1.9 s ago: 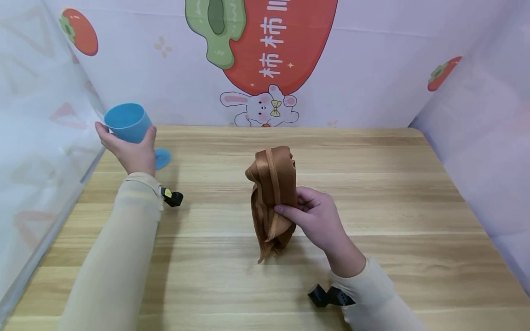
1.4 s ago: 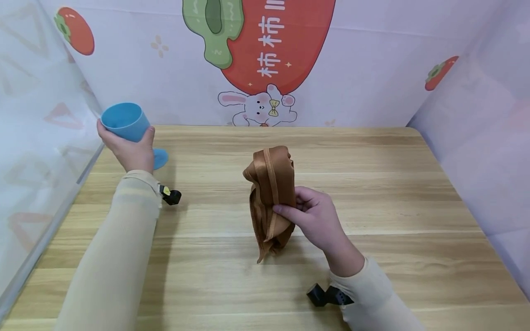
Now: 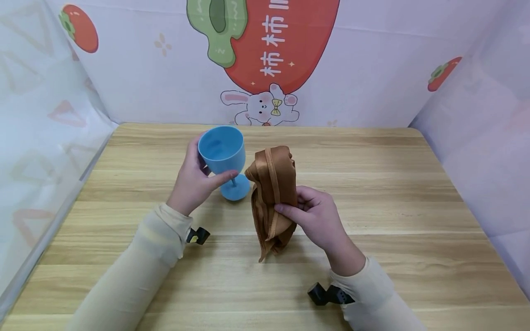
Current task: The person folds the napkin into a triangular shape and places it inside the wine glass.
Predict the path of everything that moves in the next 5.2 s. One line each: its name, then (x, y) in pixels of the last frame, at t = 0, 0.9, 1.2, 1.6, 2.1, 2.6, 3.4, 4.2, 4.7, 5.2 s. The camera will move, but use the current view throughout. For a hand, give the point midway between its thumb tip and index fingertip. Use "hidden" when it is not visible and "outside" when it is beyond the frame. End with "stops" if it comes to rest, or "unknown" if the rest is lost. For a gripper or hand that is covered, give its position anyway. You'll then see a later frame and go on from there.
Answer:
blue plastic wine glass: (224, 157) (231, 166) stops
brown satin napkin: (274, 200) (274, 199) (276, 198) (278, 196) (284, 192) (278, 197) (282, 219) (281, 220) (271, 200) (266, 189)
left hand: (223, 151) (228, 160) (213, 152) (224, 160) (289, 203) (289, 210) (288, 218) (289, 211) (280, 195) (279, 192)
right hand: (277, 204) (278, 203) (279, 202) (281, 201) (284, 200) (284, 201) (292, 200) (286, 200) (297, 183) (282, 196)

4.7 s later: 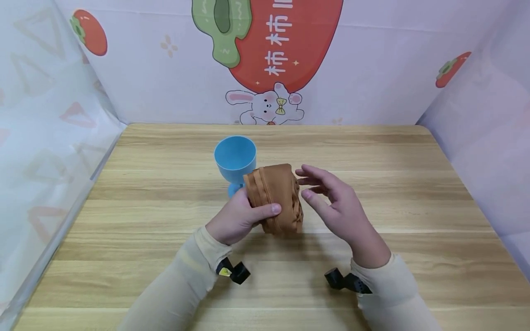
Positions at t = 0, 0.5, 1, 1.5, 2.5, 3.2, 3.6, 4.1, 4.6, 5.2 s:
brown satin napkin: (276, 198) (270, 187) (290, 191) (293, 216) (304, 197) (315, 192) (315, 192) (314, 192) (301, 179) (276, 126)
left hand: (284, 193) (283, 190) (277, 189) (281, 220) (297, 212) (277, 188) (220, 150) (226, 149) stops
right hand: (301, 181) (286, 193) (304, 196) (301, 219) (301, 189) (313, 192) (314, 192) (311, 191) (298, 176) (271, 116)

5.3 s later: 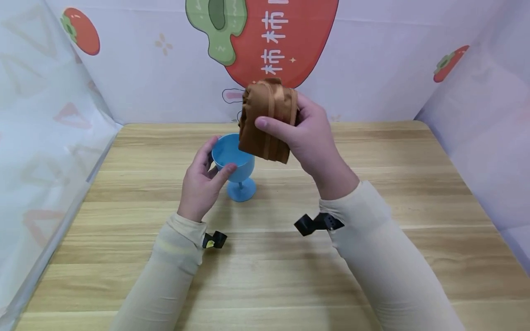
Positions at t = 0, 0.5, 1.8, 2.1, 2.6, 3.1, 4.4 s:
blue plastic wine glass: (235, 163) (235, 165) (235, 172) (235, 171) (236, 172) (238, 174) (242, 175)
brown satin napkin: (267, 120) (238, 115) (223, 143) (225, 139) (225, 140) (232, 144) (238, 150)
right hand: (262, 108) (234, 104) (232, 143) (239, 142) (244, 153) (242, 161) (247, 156)

